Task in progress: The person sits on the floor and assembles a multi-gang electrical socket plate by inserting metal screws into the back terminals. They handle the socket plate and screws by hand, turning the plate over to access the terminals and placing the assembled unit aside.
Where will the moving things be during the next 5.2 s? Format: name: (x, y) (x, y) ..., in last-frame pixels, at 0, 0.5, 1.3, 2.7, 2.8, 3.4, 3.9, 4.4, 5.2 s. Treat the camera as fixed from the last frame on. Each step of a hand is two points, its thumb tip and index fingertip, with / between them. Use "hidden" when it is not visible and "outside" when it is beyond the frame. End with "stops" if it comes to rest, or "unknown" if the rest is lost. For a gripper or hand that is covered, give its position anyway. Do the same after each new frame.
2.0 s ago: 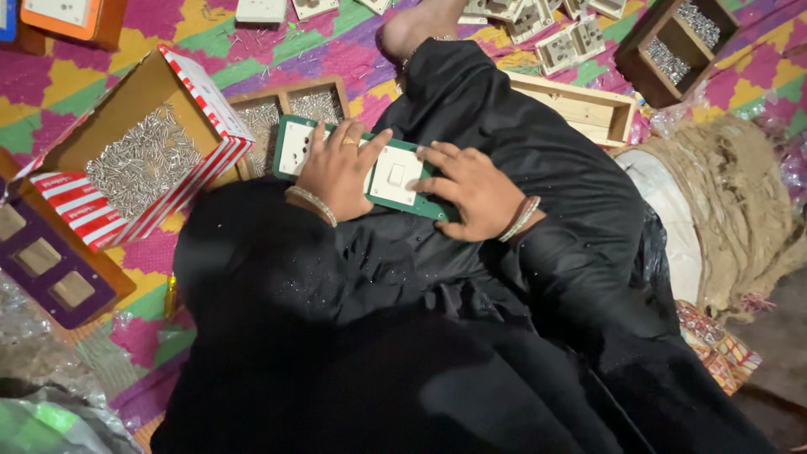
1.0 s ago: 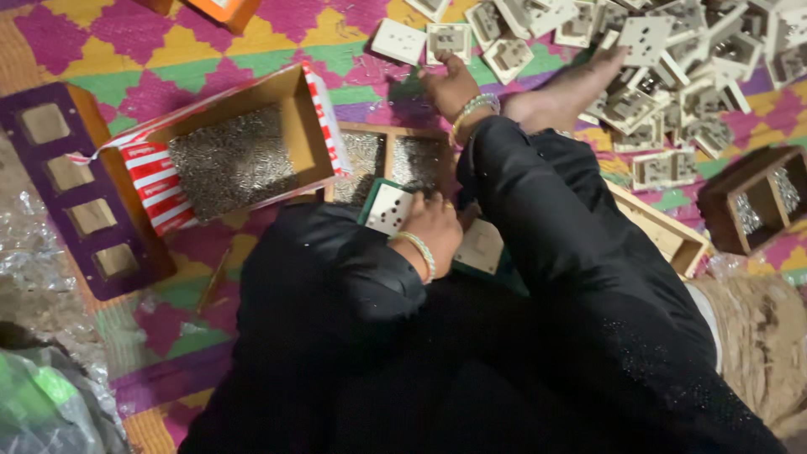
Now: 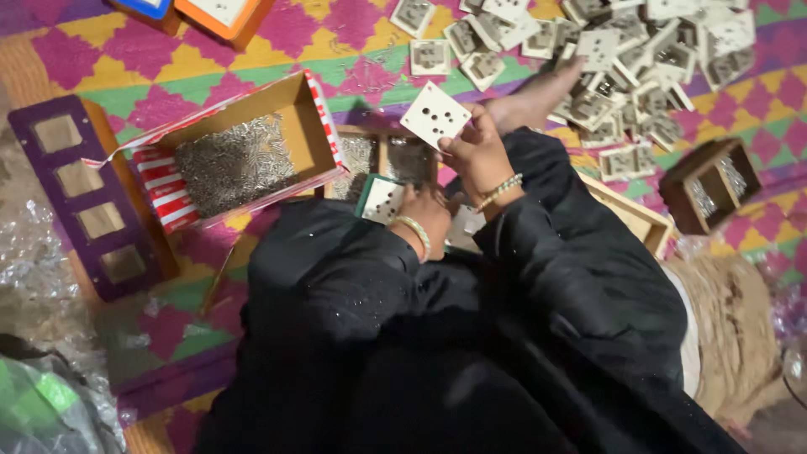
green switchboard plate: (431, 217) (467, 222) (472, 223) (473, 226) (472, 227) (475, 231) (467, 237) (492, 210) (494, 210)
white five-hole socket module: (436, 117) (579, 231) (574, 280) (557, 286) (562, 288) (560, 285) (549, 293) (562, 278) (563, 271)
left hand: (432, 239)/(437, 217) (454, 247)/(482, 187) (455, 240)/(485, 192) (458, 243)/(490, 200) (457, 243)/(490, 201) (461, 248)/(493, 204) (452, 257)/(490, 211) (448, 265)/(445, 253) (387, 198)/(377, 188)
right hand: (446, 142)/(458, 110) (564, 238)/(586, 209) (565, 283)/(582, 248) (529, 286)/(546, 248) (533, 283)/(550, 249) (529, 292)/(543, 243) (517, 289)/(524, 236) (511, 273)/(538, 232) (505, 273)/(533, 234)

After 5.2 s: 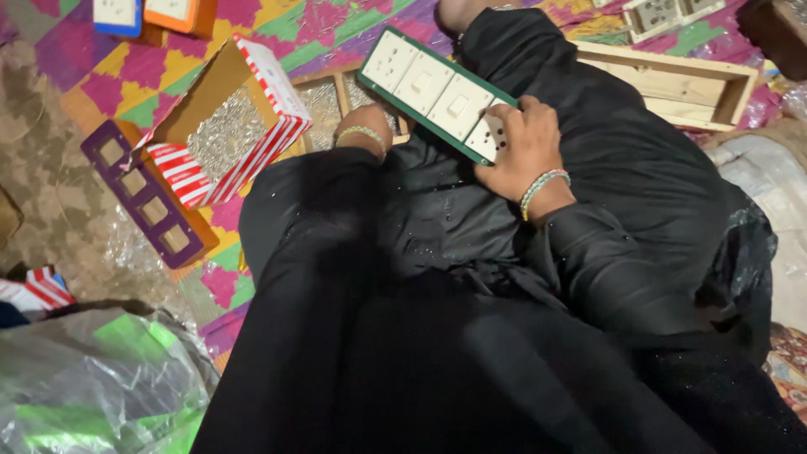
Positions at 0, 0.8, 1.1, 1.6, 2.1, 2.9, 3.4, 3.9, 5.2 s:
green switchboard plate: (441, 98) (446, 101) (444, 101) (434, 105) (423, 107) (418, 122) stops
white five-hole socket module: (493, 134) (493, 136) (493, 136) (484, 139) (479, 139) (471, 146) stops
left hand: (385, 128)/(377, 122) (366, 117)/(364, 115) (340, 114)/(339, 114) (330, 99)/(330, 102) (221, 163)/(217, 166) (215, 144)/(214, 149) (205, 135)/(207, 147) (366, 121)/(363, 122) (454, 159)/(444, 159)
right hand: (485, 162)/(491, 109) (485, 167)/(492, 109) (484, 165)/(492, 108) (475, 165)/(483, 111) (472, 167)/(476, 117) (470, 176)/(465, 121) (467, 178)/(466, 110) (465, 178)/(462, 114) (465, 178)/(462, 125)

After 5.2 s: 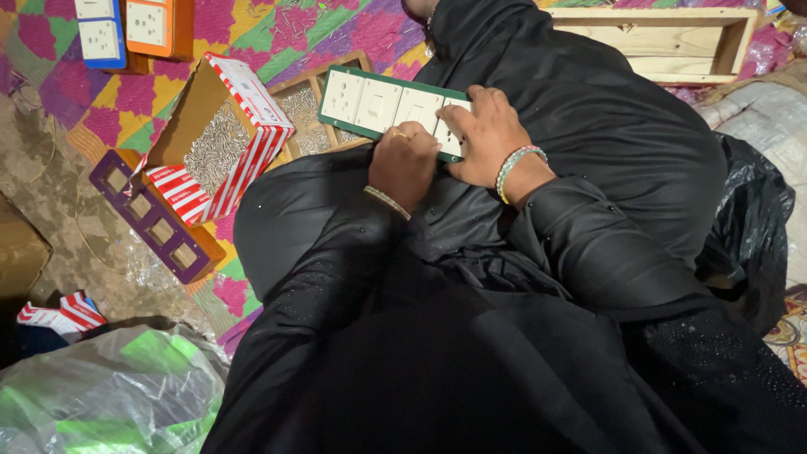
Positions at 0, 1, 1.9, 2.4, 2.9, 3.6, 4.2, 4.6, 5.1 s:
green switchboard plate: (398, 113) (391, 108) (387, 109) (387, 109) (383, 110) (389, 107) (378, 113) (375, 115) (370, 111)
white five-hole socket module: (454, 127) (451, 125) (448, 125) (447, 126) (442, 124) (446, 127) (437, 128) stops
left hand: (440, 147)/(431, 149) (211, 104)/(200, 102) (220, 146)/(227, 151) (203, 125)/(204, 124) (348, 97)/(342, 85) (434, 94)/(429, 95) (328, 87)/(316, 75) (231, 155)/(218, 163) (237, 159)/(230, 162)
right hand: (454, 165)/(443, 111) (451, 162)/(438, 104) (449, 162)/(431, 99) (449, 161)/(432, 94) (450, 161)/(433, 74) (450, 162)/(432, 77) (443, 165)/(426, 83) (449, 163)/(424, 85) (447, 162)/(418, 85)

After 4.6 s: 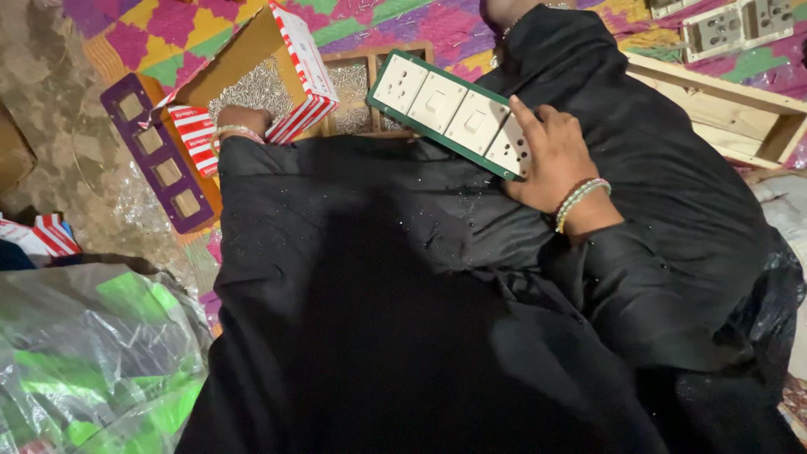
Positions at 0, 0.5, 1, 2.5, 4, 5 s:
green switchboard plate: (454, 115) (452, 110) (453, 111) (485, 109) (466, 99) (464, 117)
white five-hole socket module: (513, 146) (513, 141) (512, 140) (528, 131) (520, 124) (509, 147)
left hand: (275, 114)/(259, 119) (278, 119)/(270, 121) (258, 85)/(260, 85) (333, 84)/(333, 78) (464, 137)/(464, 151) (478, 160)/(476, 163)
right hand: (513, 181)/(516, 98) (512, 180)/(512, 97) (511, 178)/(512, 96) (520, 169)/(521, 87) (511, 160)/(510, 80) outside

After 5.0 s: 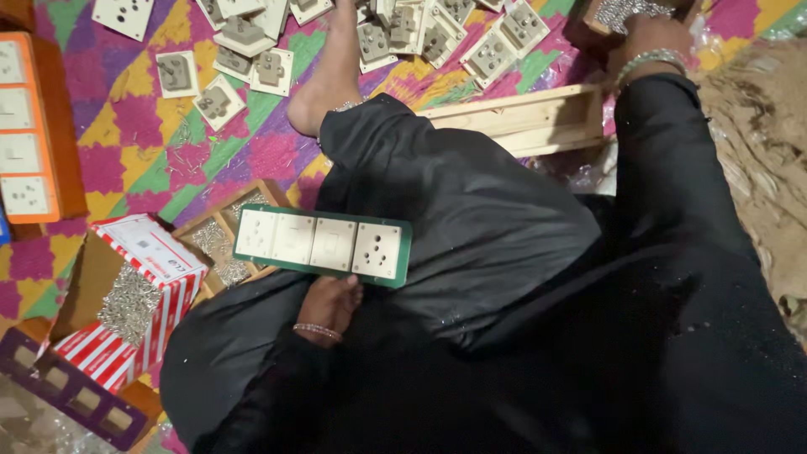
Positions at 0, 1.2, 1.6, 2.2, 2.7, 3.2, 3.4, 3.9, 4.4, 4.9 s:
green switchboard plate: (323, 245) (347, 252) (370, 242) (364, 240) (340, 242) (329, 257) (325, 264) (331, 258) (340, 281) (338, 282)
white five-hole socket module: (377, 250) (406, 257) (421, 251) (416, 250) (400, 248) (391, 260) (386, 265) (390, 257) (394, 276) (392, 276)
dark wooden two-compartment screw box: (624, 19) (164, 131) (130, 182) (134, 171) (167, 171) stops
left hand: (353, 277)/(356, 277) (386, 282)/(390, 282) (411, 276)/(414, 281) (409, 269)/(411, 264) (401, 253)/(403, 257) (370, 270)/(374, 271) (361, 276)/(365, 273) (372, 282)/(377, 278) (360, 298)/(363, 293) (349, 315)/(359, 303)
right hand: (614, 57)/(630, 33) (258, 89)/(250, 87) (197, 158)/(178, 153) (203, 146)/(184, 141) (386, 255)/(369, 214) (402, 316)/(382, 236) (403, 321)/(373, 240) (410, 312)/(375, 235) (407, 312)/(385, 231) (407, 313)/(384, 233)

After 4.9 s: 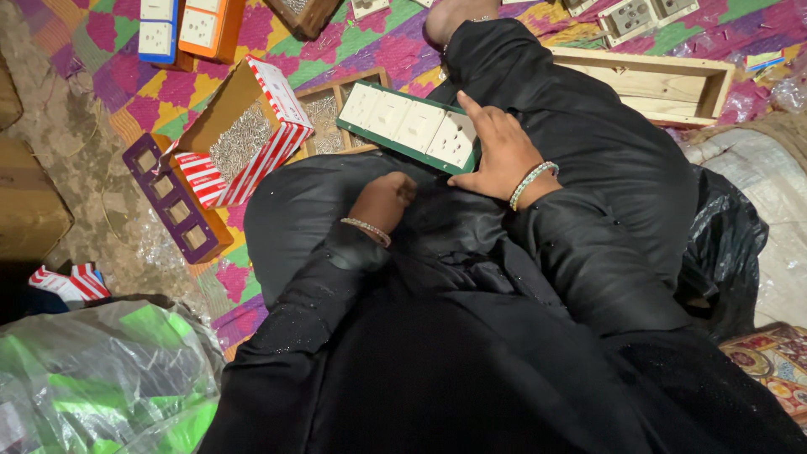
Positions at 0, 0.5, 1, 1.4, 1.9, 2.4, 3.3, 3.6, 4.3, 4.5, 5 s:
green switchboard plate: (407, 129) (405, 124) (406, 124) (401, 124) (396, 125) (390, 125) (388, 125) (392, 128) (397, 127) (396, 127) (390, 108)
left hand: (398, 194)/(410, 187) (404, 202)/(414, 201) (427, 163)/(430, 160) (456, 117)/(455, 113) (458, 119)/(462, 107) (461, 141)/(460, 138) (274, 138)/(266, 142) (311, 119)/(310, 110) (409, 146)/(416, 153) (408, 144)/(414, 149) (397, 136)/(401, 141)
right hand: (454, 185)/(462, 91) (452, 183)/(458, 90) (452, 181)/(460, 89) (450, 180)/(460, 85) (447, 182)/(460, 85) (442, 175)/(452, 89) (450, 181)/(452, 90) (450, 183)/(449, 94) (440, 183)/(449, 96) (441, 185)/(451, 98) (436, 184)/(440, 99)

